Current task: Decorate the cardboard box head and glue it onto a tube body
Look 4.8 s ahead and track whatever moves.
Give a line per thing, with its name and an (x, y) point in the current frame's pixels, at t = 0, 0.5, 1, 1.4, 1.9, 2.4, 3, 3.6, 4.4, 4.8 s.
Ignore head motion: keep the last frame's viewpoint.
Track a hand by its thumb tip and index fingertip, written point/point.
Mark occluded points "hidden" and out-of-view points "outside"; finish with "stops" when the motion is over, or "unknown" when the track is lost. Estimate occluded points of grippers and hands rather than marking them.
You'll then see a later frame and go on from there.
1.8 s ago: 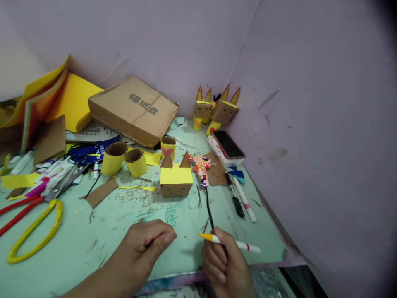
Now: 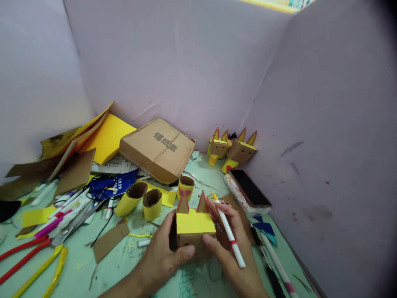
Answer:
cardboard box head with yellow top and pointed ears: (195, 230) (197, 232) (197, 236) (194, 239) (199, 257) (198, 252) (198, 257) stops
white marker with yellow tip and red band: (229, 231) (231, 229) (230, 233) (235, 232) (255, 234) (233, 231) (230, 242) (232, 240) (230, 245) (226, 246)
left hand: (195, 244)/(187, 207) (192, 244)/(191, 205) (191, 269)/(191, 210) (186, 268)/(192, 209) (201, 272)/(190, 217) (198, 278)/(189, 211) (199, 281)/(188, 214) (200, 280)/(190, 213) (199, 282)/(190, 217) (200, 281)/(193, 217)
right hand: (207, 233)/(216, 207) (213, 221)/(217, 206) (210, 231)/(216, 209) (214, 231)/(221, 209) (238, 220)/(228, 214) (215, 219)/(208, 227) (211, 228)/(202, 232) (211, 230)/(203, 233) (210, 234)/(201, 236) (210, 236)/(203, 241)

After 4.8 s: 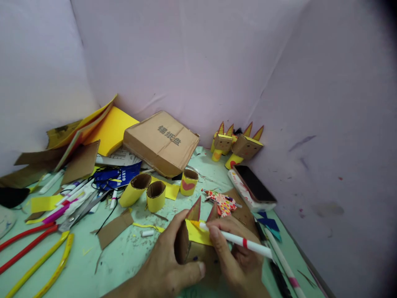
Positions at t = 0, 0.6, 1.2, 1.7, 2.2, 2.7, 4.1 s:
white marker with yellow tip and red band: (231, 238) (239, 233) (242, 233) (241, 235) (240, 238) (239, 239) (237, 238)
right hand: (215, 227)/(207, 232) (220, 223)/(212, 224) (225, 222)/(215, 224) (223, 224)/(214, 230) (220, 225)/(210, 233) (220, 227)/(211, 233) (216, 230)/(208, 229)

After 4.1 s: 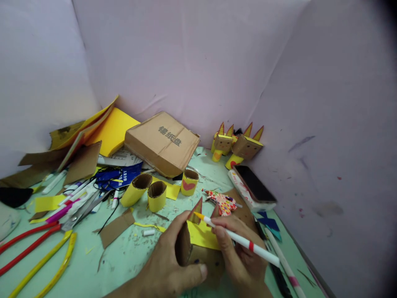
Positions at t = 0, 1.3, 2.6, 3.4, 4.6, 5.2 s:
cardboard box head with yellow top and pointed ears: (200, 248) (201, 249) (200, 250) (200, 251) (209, 255) (209, 258)
white marker with yellow tip and red band: (236, 237) (237, 238) (241, 243) (241, 243) (267, 233) (268, 242)
right hand: (216, 229)/(208, 228) (220, 227)/(212, 237) (221, 230)/(211, 235) (220, 230)/(211, 230) (246, 219)/(239, 220) (249, 224)/(239, 236)

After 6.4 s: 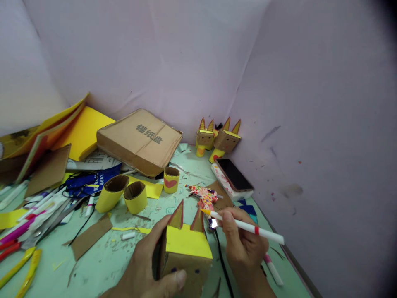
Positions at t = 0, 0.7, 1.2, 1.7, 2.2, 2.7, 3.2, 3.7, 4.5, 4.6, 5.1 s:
white marker with yellow tip and red band: (243, 225) (234, 232) (233, 234) (234, 233) (242, 231) (238, 232) (242, 232) (243, 231) (243, 230) (243, 229) (238, 232)
right hand: (225, 212)/(215, 220) (219, 218)/(212, 235) (218, 221)/(210, 237) (219, 220)/(211, 235) (225, 218)/(216, 228) (222, 219)/(214, 232) (225, 218)/(215, 227) (226, 217)/(216, 229) (226, 215)/(215, 226) (226, 214)/(214, 225) (223, 220)/(216, 237)

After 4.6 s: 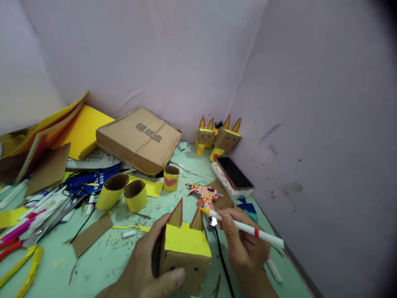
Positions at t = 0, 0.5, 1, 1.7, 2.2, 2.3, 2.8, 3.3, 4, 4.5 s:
white marker with yellow tip and red band: (243, 227) (238, 230) (234, 231) (232, 231) (240, 229) (234, 231) (239, 228) (237, 230) (241, 230) (241, 230)
right hand: (226, 212)/(214, 222) (222, 218)/(216, 234) (218, 220)/(214, 236) (219, 220)/(213, 237) (223, 217)/(215, 231) (221, 218)/(213, 235) (223, 216)/(214, 230) stops

